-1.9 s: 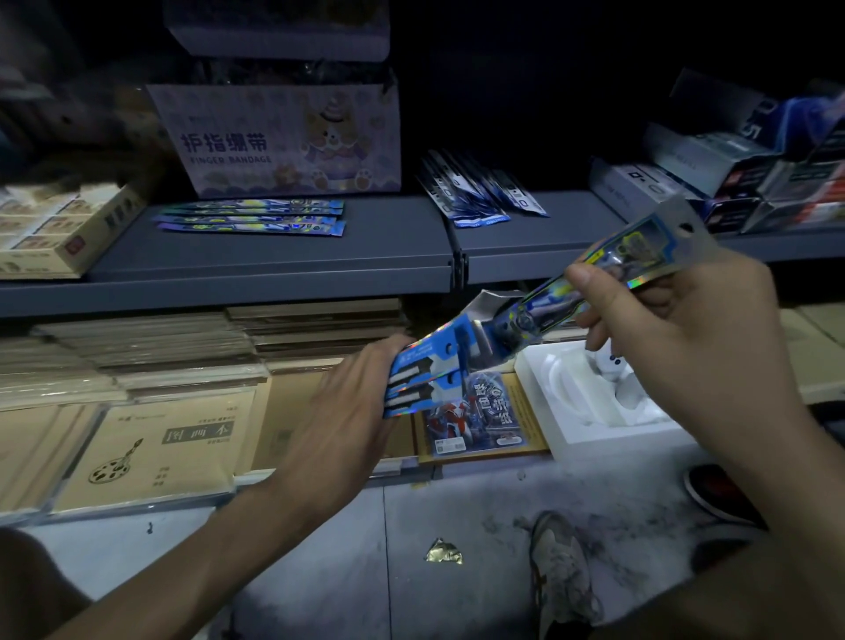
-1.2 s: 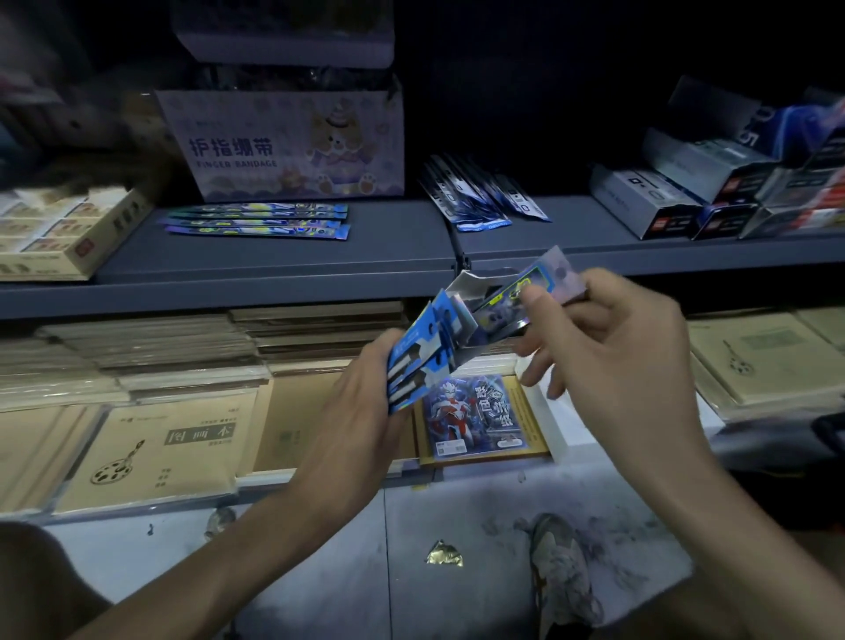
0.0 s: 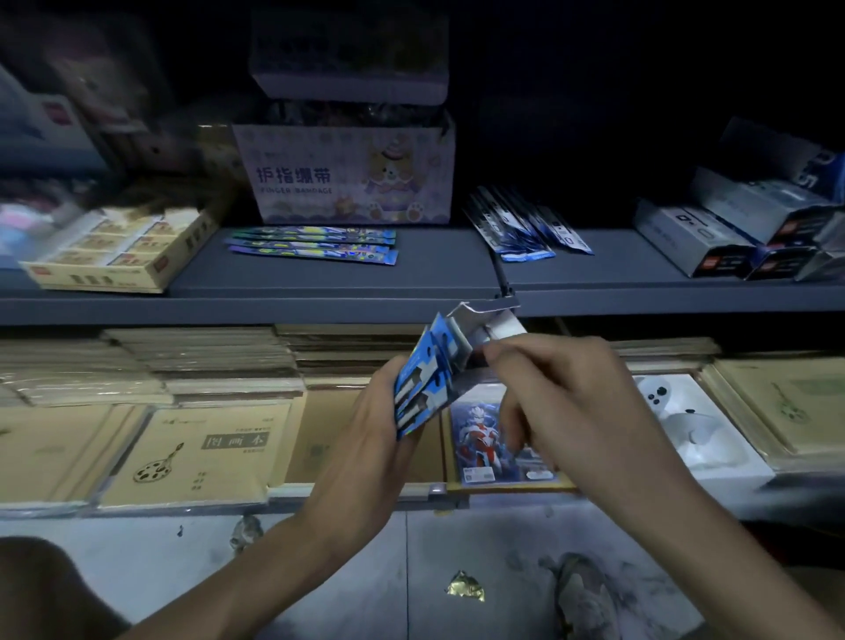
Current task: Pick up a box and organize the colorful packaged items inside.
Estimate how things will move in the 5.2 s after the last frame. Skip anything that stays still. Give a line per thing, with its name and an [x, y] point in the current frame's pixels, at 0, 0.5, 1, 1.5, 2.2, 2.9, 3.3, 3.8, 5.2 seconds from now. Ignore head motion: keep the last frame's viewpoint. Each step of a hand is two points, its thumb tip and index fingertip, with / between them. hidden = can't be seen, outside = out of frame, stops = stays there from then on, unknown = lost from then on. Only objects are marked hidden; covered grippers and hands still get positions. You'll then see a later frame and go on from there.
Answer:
small open blue pen box: [452, 369] [268, 340] [206, 322] [202, 303] [247, 289] [328, 321] [435, 340] [480, 362] [505, 363]
bunch of blue pen packets: [422, 377] [223, 346] [160, 330] [154, 311] [199, 296] [280, 323] [387, 353] [441, 367] [474, 379]
holographic blue pen packet: [313, 256] [310, 251] [300, 260] [318, 273] [349, 240] [431, 253] [644, 232] [689, 280] [569, 333]
left hand: [418, 415]/[430, 364] [260, 383]/[241, 348] [207, 365]/[189, 337] [200, 345]/[175, 314] [237, 331]/[212, 295] [315, 367]/[304, 328] [403, 390]/[398, 344] [462, 404]/[451, 346] [469, 415]/[472, 362]
right hand: [497, 348]/[492, 400] [365, 270]/[353, 254] [329, 293]/[342, 265] [377, 282]/[368, 269] [396, 256]/[378, 217] [457, 280]/[455, 308] [629, 260]/[636, 288] [635, 302]/[637, 316] [570, 326]/[591, 373]

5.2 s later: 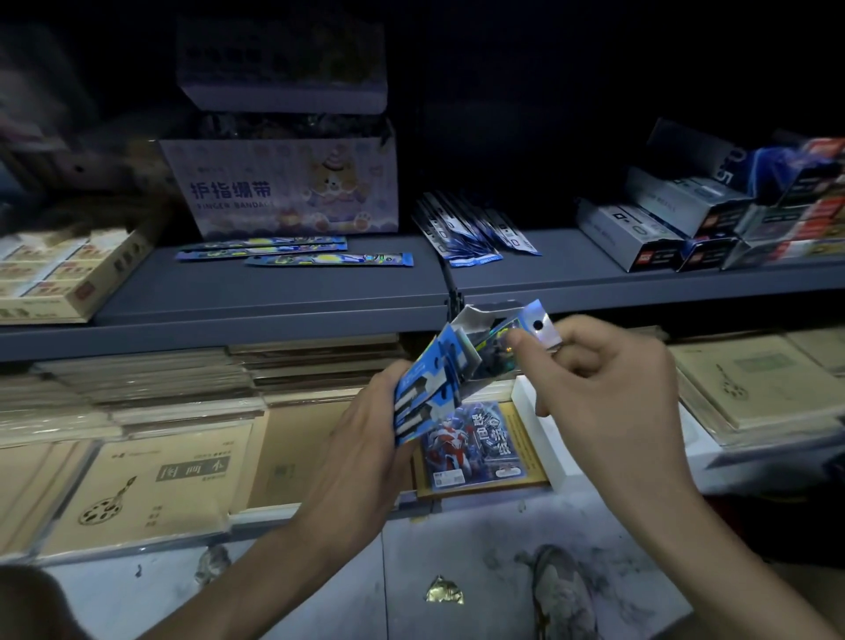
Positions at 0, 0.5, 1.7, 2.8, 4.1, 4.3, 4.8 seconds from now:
small open blue pen box: [457, 369] [449, 370] [358, 371] [209, 331] [429, 362] stops
bunch of blue pen packets: [426, 388] [426, 387] [322, 389] [156, 345] [390, 373] stops
holographic blue pen packet: [508, 338] [479, 354] hidden hidden hidden hidden hidden
holographic blue pen packet: [330, 260] [330, 260] [330, 260] [310, 310] [582, 293] [617, 272] [605, 276]
left hand: [425, 424]/[422, 372] [426, 428]/[416, 371] [329, 426]/[319, 379] [194, 382]/[179, 353] [409, 403]/[403, 356] [407, 406]/[405, 359] [415, 409]/[405, 355]
right hand: [512, 330]/[535, 375] [486, 358]/[491, 423] [372, 391]/[323, 379] [338, 308]/[350, 284] [563, 272]/[527, 283] [586, 273]/[592, 286] [573, 282]/[587, 304]

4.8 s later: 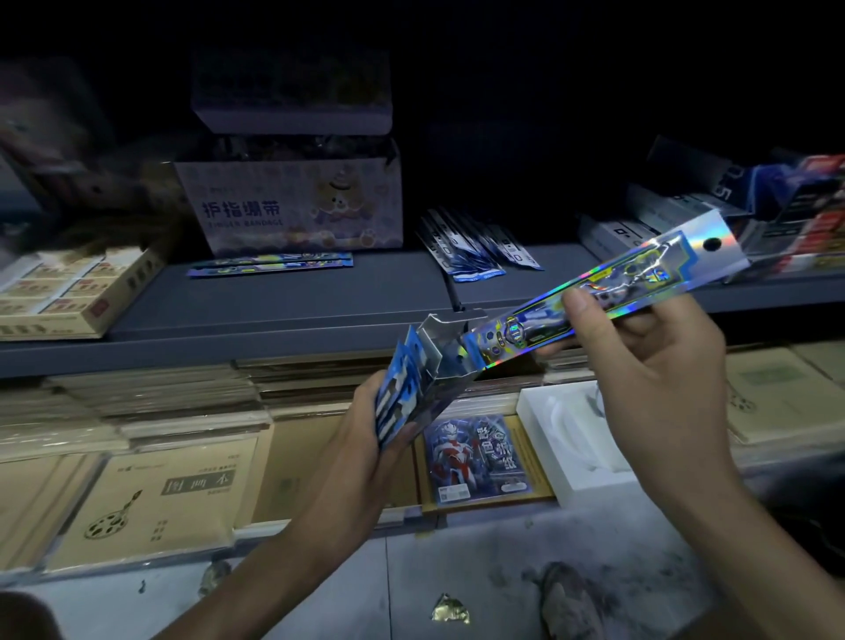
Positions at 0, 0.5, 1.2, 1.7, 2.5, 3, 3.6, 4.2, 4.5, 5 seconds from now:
small open blue pen box: [438, 377] [443, 381] [445, 383] [451, 386] [449, 394] [441, 396] [360, 377] [192, 356] [185, 350] [170, 342]
bunch of blue pen packets: [400, 388] [412, 396] [416, 400] [421, 405] [423, 408] [413, 410] [318, 394] [138, 365] [136, 355] [118, 350]
holographic blue pen packet: [605, 293] [569, 312] [517, 338] [497, 357] [476, 372] hidden hidden hidden hidden hidden
holographic blue pen packet: [273, 259] [273, 259] [273, 259] [273, 259] [273, 259] [273, 259] [273, 259] [270, 258] [290, 261] [281, 262]
left hand: [420, 423]/[410, 370] [414, 428]/[420, 380] [424, 434]/[421, 392] [426, 441]/[420, 395] [418, 446]/[414, 392] [407, 450]/[408, 397] [337, 428]/[323, 379] [186, 398]/[174, 367] [176, 385]/[166, 350] [164, 380]/[147, 343]
right hand: [574, 299]/[588, 321] [535, 313]/[548, 340] [520, 329]/[529, 372] [488, 355]/[522, 405] [468, 367]/[483, 423] [460, 416]/[467, 453] [404, 384]/[370, 353] [304, 260]/[291, 250] [304, 268]/[297, 246] [311, 262]/[303, 257]

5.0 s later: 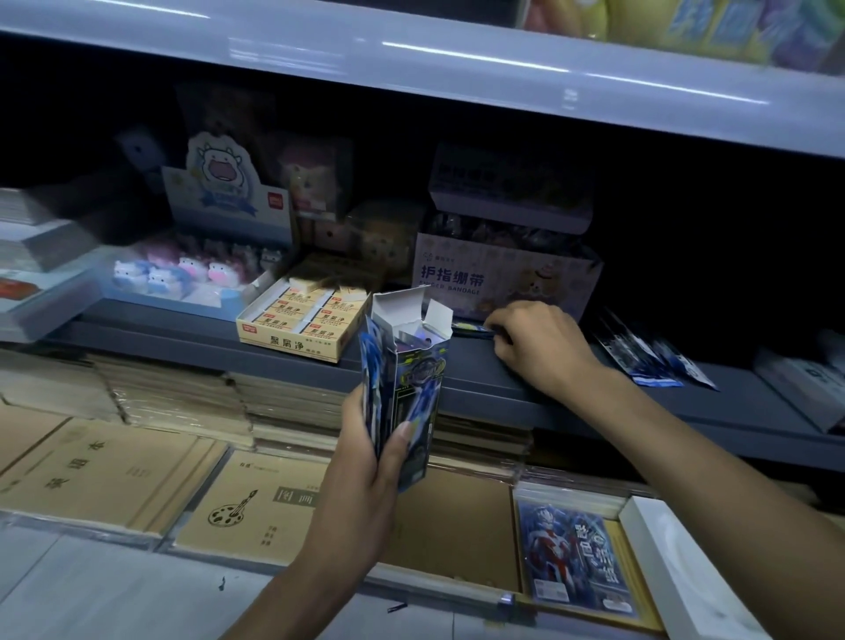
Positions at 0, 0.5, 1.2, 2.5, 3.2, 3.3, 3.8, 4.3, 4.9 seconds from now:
small open blue pen box: [411, 385] [420, 385] [512, 418] [609, 469] [624, 483] [624, 484] [624, 485] [627, 488] [632, 490]
bunch of blue pen packets: [371, 383] [382, 380] [470, 409] [569, 471] [589, 493] [589, 494] [589, 494] [592, 501] [595, 504]
holographic blue pen packet: [469, 326] [480, 306] [639, 342] outside [796, 448] [778, 448] [761, 459] [728, 468] [717, 476]
left hand: [403, 418]/[389, 381] [411, 416]/[399, 379] [496, 451]/[488, 405] [582, 511]/[576, 461] [572, 527]/[606, 482] [576, 529]/[604, 483] [576, 528]/[605, 481] [584, 536]/[605, 490] [592, 541]/[604, 490]
right hand: [503, 334]/[491, 326] [498, 323]/[504, 314] [644, 398]/[594, 398] [788, 442]/[792, 450] [711, 462]/[739, 488] [687, 468]/[715, 491] [723, 452]/[739, 496] [695, 468]/[731, 522] [693, 472]/[753, 541]

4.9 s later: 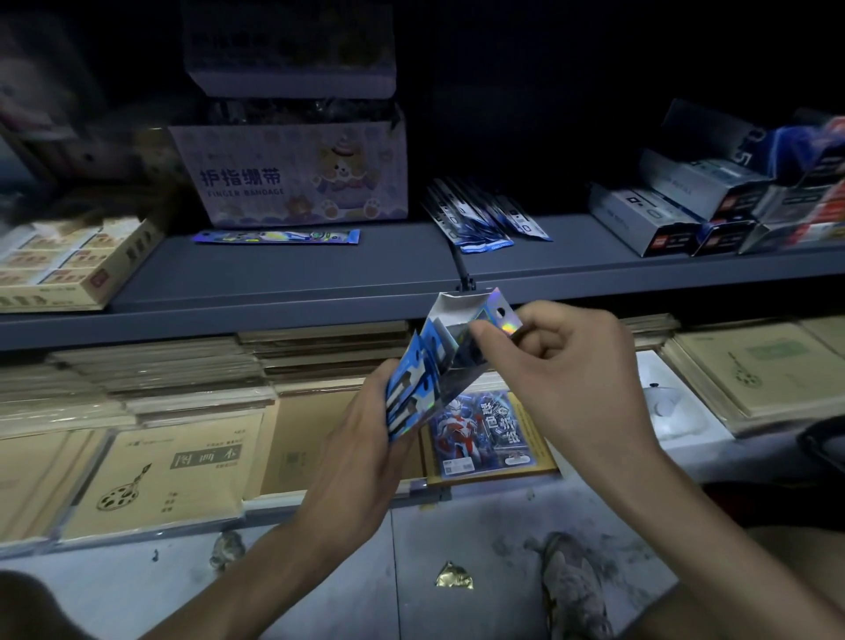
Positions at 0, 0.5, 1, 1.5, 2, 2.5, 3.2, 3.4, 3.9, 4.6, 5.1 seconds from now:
small open blue pen box: [448, 359] [447, 365] [455, 375] [458, 364] [435, 364] [426, 359] [434, 376] [432, 375] [432, 380] [427, 371] [429, 371]
bunch of blue pen packets: [413, 383] [415, 382] [425, 390] [431, 381] [411, 367] [408, 355] [412, 361] [412, 360] [393, 375] [389, 379] [394, 386]
holographic blue pen packet: [488, 321] [472, 334] [484, 353] hidden hidden hidden hidden hidden hidden hidden hidden
holographic blue pen packet: hidden hidden hidden hidden [428, 371] [430, 378] [455, 353] [457, 354] [515, 319] [614, 273] [587, 286]
left hand: [421, 417]/[414, 367] [415, 417]/[411, 370] [425, 425]/[423, 380] [431, 419]/[422, 368] [431, 416]/[412, 375] [419, 419]/[395, 369] [427, 430]/[409, 379] [428, 423]/[412, 382] [415, 421]/[405, 377] [405, 419]/[396, 368] [412, 424]/[400, 366]
right hand: [478, 323]/[527, 374] [470, 351]/[515, 397] [475, 418]/[472, 425] [489, 390]/[481, 410] [439, 355]/[470, 375] [437, 373]/[436, 389] [440, 377]/[428, 336] [438, 381]/[444, 341] [502, 309]/[524, 327] [603, 248]/[616, 318] [571, 270]/[593, 343]

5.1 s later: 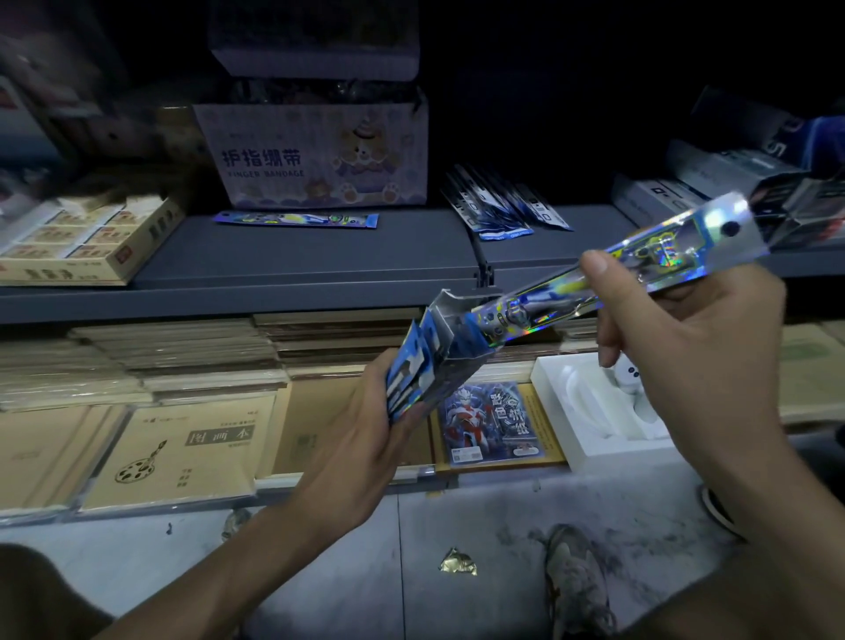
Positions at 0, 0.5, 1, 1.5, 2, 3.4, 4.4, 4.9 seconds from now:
small open blue pen box: [446, 356] [461, 361] [455, 352] [459, 349] [459, 345] [475, 361] [456, 349] [450, 348]
bunch of blue pen packets: [411, 369] [431, 382] [425, 373] [430, 371] [428, 367] [446, 380] [425, 354] [426, 345]
holographic blue pen packet: [614, 273] [556, 320] [519, 306] [505, 300] [508, 296] hidden hidden hidden
left hand: [429, 407]/[417, 351] [423, 419]/[424, 367] [416, 412]/[411, 358] [424, 409]/[417, 357] [425, 405]/[417, 354] [434, 420]/[429, 366] [443, 404]/[421, 363] [439, 408]/[418, 355]
right hand: [598, 257]/[617, 331] [522, 316]/[531, 356] [499, 320]/[510, 350] [488, 319]/[523, 360] [502, 302]/[537, 338] [470, 385]/[469, 399] [496, 337]/[503, 348] [478, 348]/[496, 383]

